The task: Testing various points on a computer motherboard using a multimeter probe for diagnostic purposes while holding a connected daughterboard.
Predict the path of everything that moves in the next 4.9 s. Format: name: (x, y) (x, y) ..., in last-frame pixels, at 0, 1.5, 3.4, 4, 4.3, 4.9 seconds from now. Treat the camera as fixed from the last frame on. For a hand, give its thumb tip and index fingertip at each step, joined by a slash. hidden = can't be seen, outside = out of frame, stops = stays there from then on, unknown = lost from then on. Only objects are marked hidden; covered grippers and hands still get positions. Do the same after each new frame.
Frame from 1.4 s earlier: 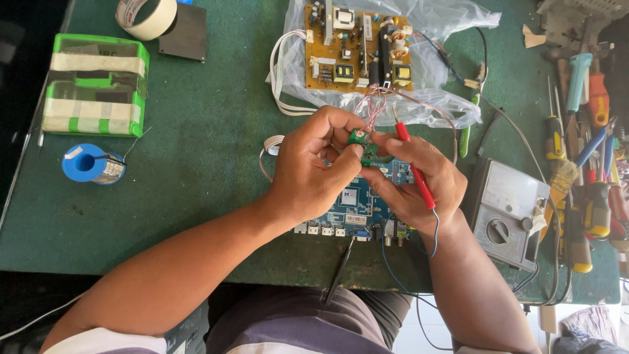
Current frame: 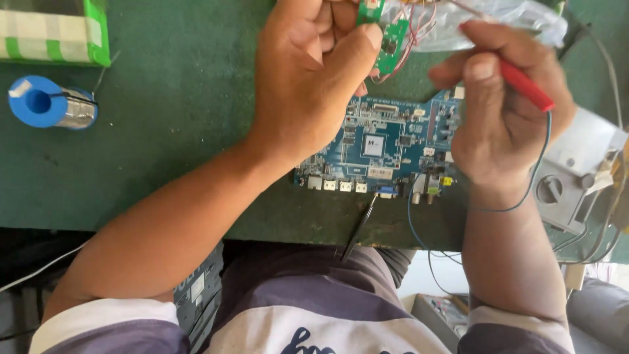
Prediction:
small green circuit board: (385, 39) (362, 35) (378, 43) (368, 44) (368, 37) (369, 36)
red multimeter probe: (513, 76) (415, 96) (340, 170) (335, 169) (353, 178) (357, 179)
left hand: (369, 34)/outside (345, 23)/(304, 49) (312, 35)/(286, 53) (353, 23)/(311, 54) (357, 27)/outside (361, 32)/outside
right hand: (484, 60)/(473, 32) (393, 90)/(394, 85) (325, 170)/(318, 162) (321, 174)/(314, 163) (345, 184)/(326, 168) (348, 183)/(333, 170)

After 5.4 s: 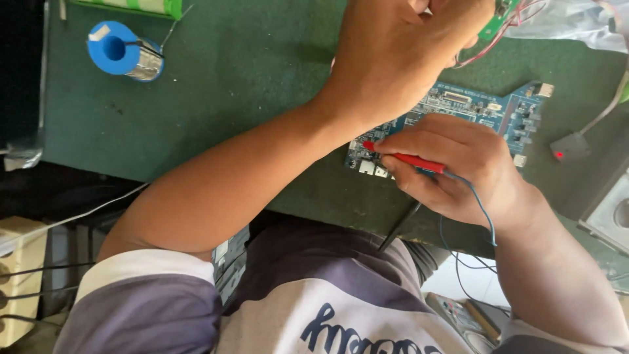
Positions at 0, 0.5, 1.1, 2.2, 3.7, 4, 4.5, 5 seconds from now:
small green circuit board: (501, 17) (489, 13) hidden (486, 3) (481, 6) stops
red multimeter probe: (404, 157) (417, 158) (406, 161) stops

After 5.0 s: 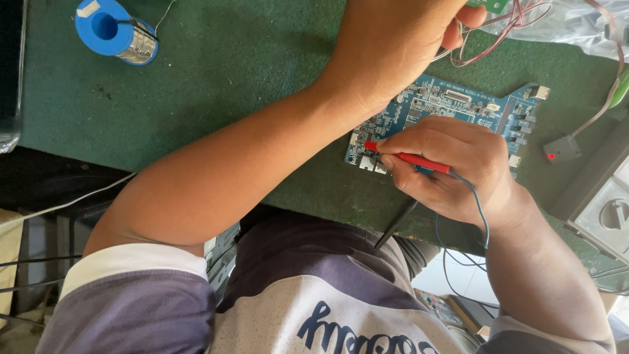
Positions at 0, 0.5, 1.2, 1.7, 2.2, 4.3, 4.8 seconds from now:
small green circuit board: (491, 5) (499, 5) outside (492, 3) (494, 2) hidden outside
red multimeter probe: (407, 157) (412, 159) (414, 160) (407, 157) (406, 158) hidden outside
left hand: outside/(459, 27) outside/(462, 21) outside outside/(441, 21) outside/(443, 17) unknown
right hand: (385, 156)/(383, 151) (391, 158)/(385, 151) (396, 162)/(391, 152) (388, 154)/(383, 150) (385, 155)/(380, 152) unknown

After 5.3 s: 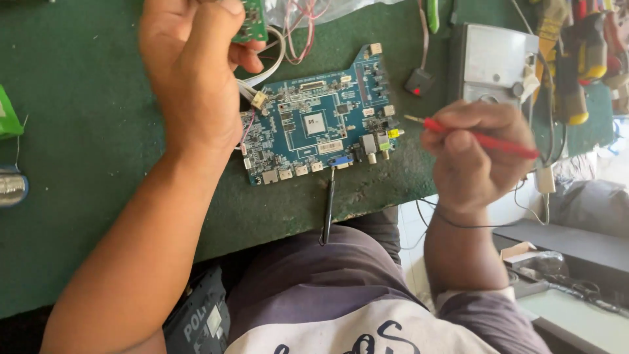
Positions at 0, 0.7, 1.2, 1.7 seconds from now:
red multimeter probe: (480, 140) (451, 120) (466, 141) (431, 158)
right hand: (462, 131)/(451, 119) (433, 112)/(428, 106) (440, 133)/(435, 125) (410, 146)/(408, 136)

